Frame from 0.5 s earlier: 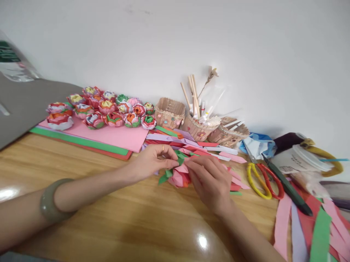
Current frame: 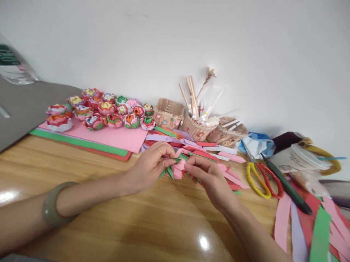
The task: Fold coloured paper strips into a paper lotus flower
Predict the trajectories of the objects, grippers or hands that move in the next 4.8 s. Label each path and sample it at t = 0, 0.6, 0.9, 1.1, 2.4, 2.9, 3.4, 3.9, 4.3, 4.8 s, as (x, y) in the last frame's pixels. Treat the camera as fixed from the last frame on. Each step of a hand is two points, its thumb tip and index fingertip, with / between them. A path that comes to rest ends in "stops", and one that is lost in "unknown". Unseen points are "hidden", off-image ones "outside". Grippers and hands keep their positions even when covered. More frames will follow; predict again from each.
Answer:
pink, red and green paper lotus flower: (178, 167) (178, 168) (183, 170) (185, 176) (182, 178) (181, 177) (180, 177) (177, 181) (174, 188) (175, 183)
left hand: (173, 157)/(173, 163) (172, 153)/(169, 157) (177, 153)/(172, 156) (179, 165)/(175, 163) (177, 170)/(181, 173) (177, 171)/(182, 172) (177, 170)/(183, 174) (176, 174)/(179, 176) (181, 169)/(177, 168) (179, 171)/(176, 167)
right hand: (183, 164)/(187, 174) (188, 171)/(190, 175) (196, 155)/(188, 154) (186, 160)/(184, 162) (187, 175)/(185, 172) (188, 176)/(185, 174) (187, 178)/(182, 174) (180, 174)/(186, 178) (179, 169)/(181, 173) (183, 168)/(179, 172)

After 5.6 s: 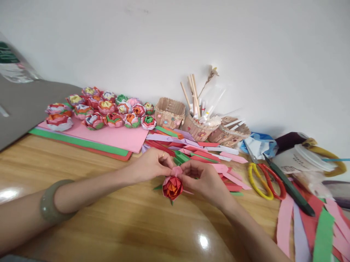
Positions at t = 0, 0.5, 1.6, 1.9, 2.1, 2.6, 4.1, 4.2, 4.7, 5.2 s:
pink, red and green paper lotus flower: (173, 186) (178, 181) (175, 163) (177, 162) (181, 168) (177, 177) (174, 190) (176, 189) (174, 191) (175, 182)
left hand: (179, 175)/(174, 174) (180, 159)/(178, 163) (168, 154)/(169, 157) (172, 150)/(169, 153) (177, 152)/(171, 155) (180, 161)/(173, 159) (184, 171)/(179, 175) (184, 169)/(178, 173) (178, 176)/(177, 172) (178, 170)/(173, 169)
right hand: (177, 174)/(177, 177) (187, 168)/(185, 171) (182, 166)/(184, 178) (189, 167)/(192, 180) (207, 154)/(200, 157) (185, 166)/(182, 165) (179, 174)/(182, 182) (180, 172)/(182, 176) (179, 173)/(178, 178) (178, 170)/(179, 173)

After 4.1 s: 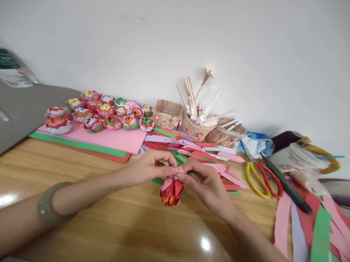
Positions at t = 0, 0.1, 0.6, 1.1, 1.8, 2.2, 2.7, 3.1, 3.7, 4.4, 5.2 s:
pink, red and green paper lotus flower: (172, 189) (173, 188) (172, 191) (173, 182) (170, 184) (170, 184) (179, 174) (177, 161) (176, 168) (171, 166) (176, 177)
left hand: (181, 170)/(176, 175) (181, 168)/(175, 173) (176, 176)/(174, 172) (176, 170)/(171, 169) (177, 171)/(170, 170) (175, 172)/(171, 170) (176, 172)/(185, 163) (177, 157)/(182, 147) (180, 161)/(183, 163) (174, 152)/(174, 159) (179, 155)/(177, 167)
right hand: (176, 174)/(179, 181) (177, 171)/(179, 176) (176, 173)/(176, 178) (176, 170)/(176, 173) (176, 173)/(178, 183) (179, 173)/(181, 185) (190, 167)/(182, 165) (196, 157)/(189, 162) (179, 165)/(182, 176) (174, 167)/(179, 179) (185, 164)/(181, 164)

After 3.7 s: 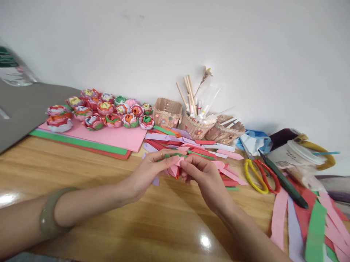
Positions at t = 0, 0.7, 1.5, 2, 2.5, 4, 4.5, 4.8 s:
pink, red and green paper lotus flower: (176, 164) (171, 163) (176, 172) (178, 173) (179, 168) stops
left hand: (180, 157)/(183, 160) (174, 148)/(174, 155) (179, 152)/(177, 163) (177, 158)/(184, 156) (177, 164)/(185, 161) (173, 163)/(184, 162) (174, 162)/(184, 164) (175, 165)/(179, 170)
right hand: (179, 161)/(182, 172) (174, 163)/(179, 175) (185, 160)/(181, 160) (184, 162)/(178, 154) (186, 166)/(182, 160) (187, 165)/(181, 158) (186, 166)/(179, 159) (183, 167)/(180, 163)

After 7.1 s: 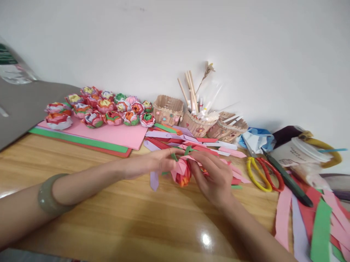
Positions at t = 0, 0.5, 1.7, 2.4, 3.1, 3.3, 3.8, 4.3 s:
pink, red and green paper lotus flower: (182, 169) (178, 155) (179, 155) (175, 169) (170, 175) (170, 177) (170, 178) (172, 175)
left hand: (182, 166)/(189, 157) (182, 164)/(183, 144) (177, 138)/(184, 152) (180, 153)/(177, 155) (176, 160)/(173, 160) (178, 160)/(174, 159) (174, 165)/(171, 161) (178, 160)/(172, 159)
right hand: (193, 160)/(185, 159) (187, 154)/(189, 170) (187, 167)/(194, 139) (181, 168)/(177, 156) (178, 162)/(179, 161) (178, 162)/(182, 165) (180, 165)/(178, 168) (178, 164)/(174, 166)

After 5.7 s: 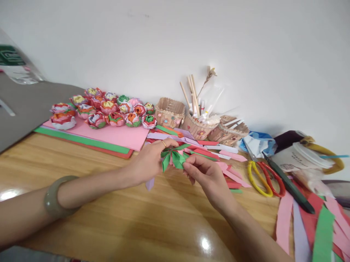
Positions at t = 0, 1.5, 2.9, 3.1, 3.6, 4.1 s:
pink, red and green paper lotus flower: (174, 158) (180, 170) (174, 179) (178, 175) (178, 167) (178, 158)
left hand: (172, 163)/(179, 149) (179, 150)/(187, 159) (177, 166)/(174, 163) (184, 168)/(187, 166) (184, 186)/(186, 162) (184, 167)/(187, 146)
right hand: (182, 163)/(185, 172) (188, 157)/(185, 152) (183, 166)/(179, 171) (190, 167)/(184, 169) (192, 171)/(184, 176) (187, 159)/(188, 171)

